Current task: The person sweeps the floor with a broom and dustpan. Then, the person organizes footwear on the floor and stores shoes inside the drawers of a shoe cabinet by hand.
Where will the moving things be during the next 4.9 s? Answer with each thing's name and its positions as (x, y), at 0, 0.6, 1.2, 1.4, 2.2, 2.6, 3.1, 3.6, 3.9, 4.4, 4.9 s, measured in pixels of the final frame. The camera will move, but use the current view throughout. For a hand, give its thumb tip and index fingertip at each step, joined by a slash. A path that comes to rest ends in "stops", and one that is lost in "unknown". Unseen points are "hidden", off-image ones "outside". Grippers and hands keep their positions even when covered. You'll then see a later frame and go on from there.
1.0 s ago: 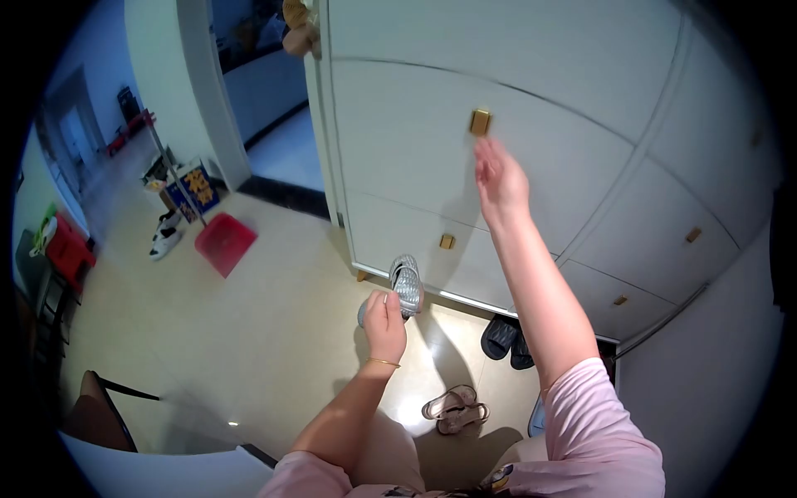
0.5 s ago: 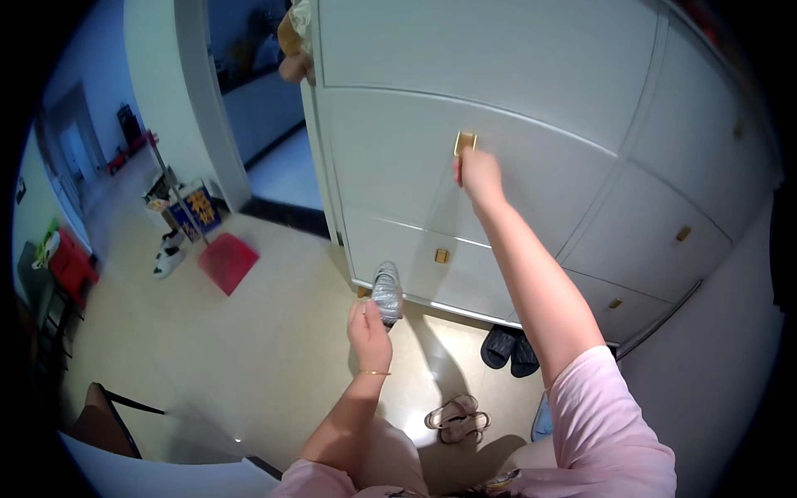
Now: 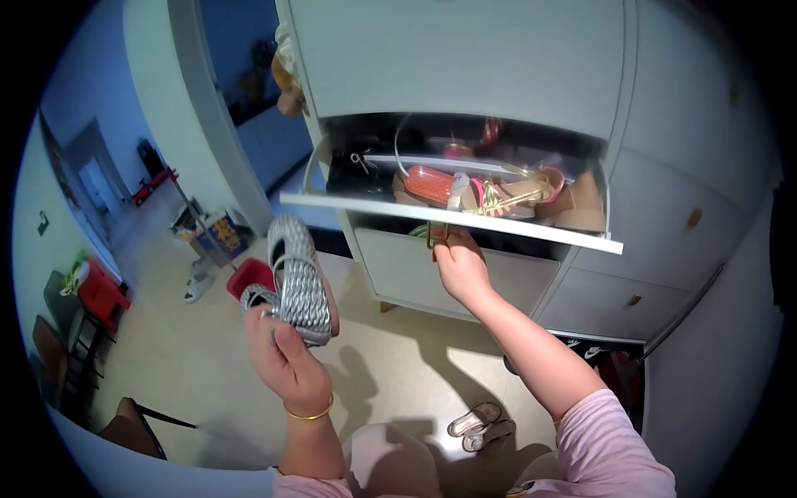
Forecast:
white tilt-out shoe drawer: (453, 209) (461, 232) (460, 231) (460, 231) (460, 231) (460, 231) (460, 231) (474, 209) (492, 207) hidden hidden
silver woven sandal: (300, 279) (452, 191) (443, 189) (443, 175) (536, 158) (523, 164) (531, 172) hidden hidden hidden hidden
silver woven sandal: (259, 303) (323, 206) (382, 134) (394, 145) (408, 194) (409, 204) (405, 202) (423, 174) hidden hidden hidden
left hand: (280, 322)/(293, 336) (429, 173)/(418, 163) (384, 126)/(389, 121) (389, 133)/(394, 129) (442, 180)/(446, 176) (437, 203)/(446, 190) (456, 237)/(454, 217) (463, 218)/(456, 201) (487, 189)/(472, 166) (501, 407)/(500, 407) (473, 433)/(471, 431)
right hand: (440, 243)/(442, 249) (449, 268)/(450, 260) (481, 320)/(478, 315) (443, 226)/(447, 211) (576, 155)/(568, 147) (570, 166)/(562, 160) (578, 185)/(583, 189) (634, 320)/(630, 324) (628, 357)/(625, 360) (600, 399)/(600, 400) (525, 444)/(522, 443)

